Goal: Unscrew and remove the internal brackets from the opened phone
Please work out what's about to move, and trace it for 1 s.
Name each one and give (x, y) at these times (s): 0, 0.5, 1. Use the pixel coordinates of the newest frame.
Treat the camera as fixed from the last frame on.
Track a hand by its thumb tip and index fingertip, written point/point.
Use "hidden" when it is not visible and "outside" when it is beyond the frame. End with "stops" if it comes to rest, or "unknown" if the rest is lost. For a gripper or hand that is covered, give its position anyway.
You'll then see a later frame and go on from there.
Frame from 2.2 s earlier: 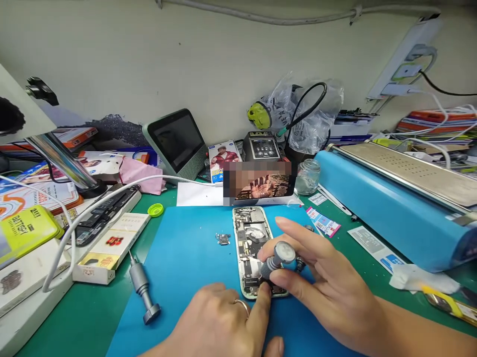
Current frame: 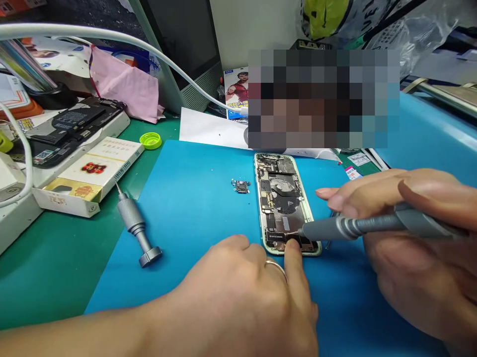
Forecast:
left hand: (295, 288)/(298, 246) (306, 287)/(297, 245) (308, 287)/(298, 245)

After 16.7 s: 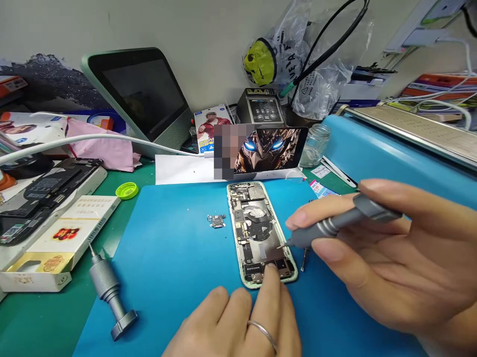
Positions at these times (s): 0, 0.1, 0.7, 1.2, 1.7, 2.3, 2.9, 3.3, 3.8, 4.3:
gray precision screwdriver: (337, 224) (349, 214) (344, 217) (326, 234) (319, 238) (335, 222) (351, 225) (350, 228) (331, 232) (302, 258)

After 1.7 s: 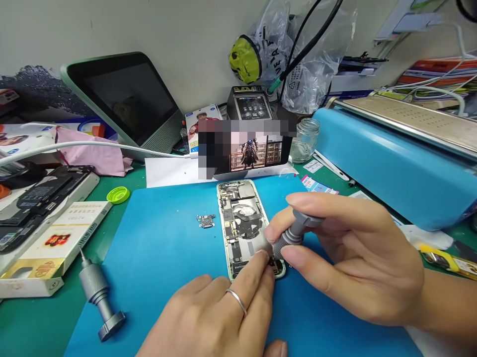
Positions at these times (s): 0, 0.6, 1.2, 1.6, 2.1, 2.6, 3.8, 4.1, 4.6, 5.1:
gray precision screwdriver: (294, 232) (307, 215) (321, 218) (319, 220) (307, 225) (288, 253) (287, 192) (312, 177) (306, 181) (301, 176)
left hand: (281, 331)/(274, 270) (289, 330)/(275, 271) (313, 353)/(280, 263) (299, 334)/(281, 263) (287, 329)/(277, 271) (294, 333)/(271, 269) (293, 333)/(272, 269) (290, 331)/(272, 271) (276, 325)/(270, 266) (269, 314)/(278, 272)
right hand: (286, 248)/(295, 201) (293, 232)/(314, 176) (303, 236)/(332, 181) (301, 231)/(331, 178) (299, 226)/(280, 211) (271, 252)/(273, 265) (281, 190)/(276, 197) (297, 177)/(278, 170) (289, 172)/(288, 172) (285, 185)/(279, 156)

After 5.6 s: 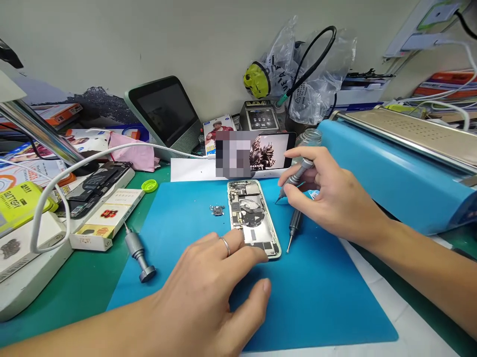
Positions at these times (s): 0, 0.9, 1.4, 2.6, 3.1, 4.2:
gray precision screwdriver: (297, 177) (288, 206) (284, 207) (287, 206) stops
left hand: (261, 274)/(271, 270) (259, 252)/(269, 244) (258, 251)/(266, 263) (255, 251)/(266, 263) (252, 249)/(262, 265) (254, 254)/(264, 249)
right hand: (286, 186)/(282, 158) (283, 206)/(282, 167) (280, 207)/(277, 169) (281, 209)/(281, 171) (278, 209)/(279, 172) (280, 204)/(280, 163)

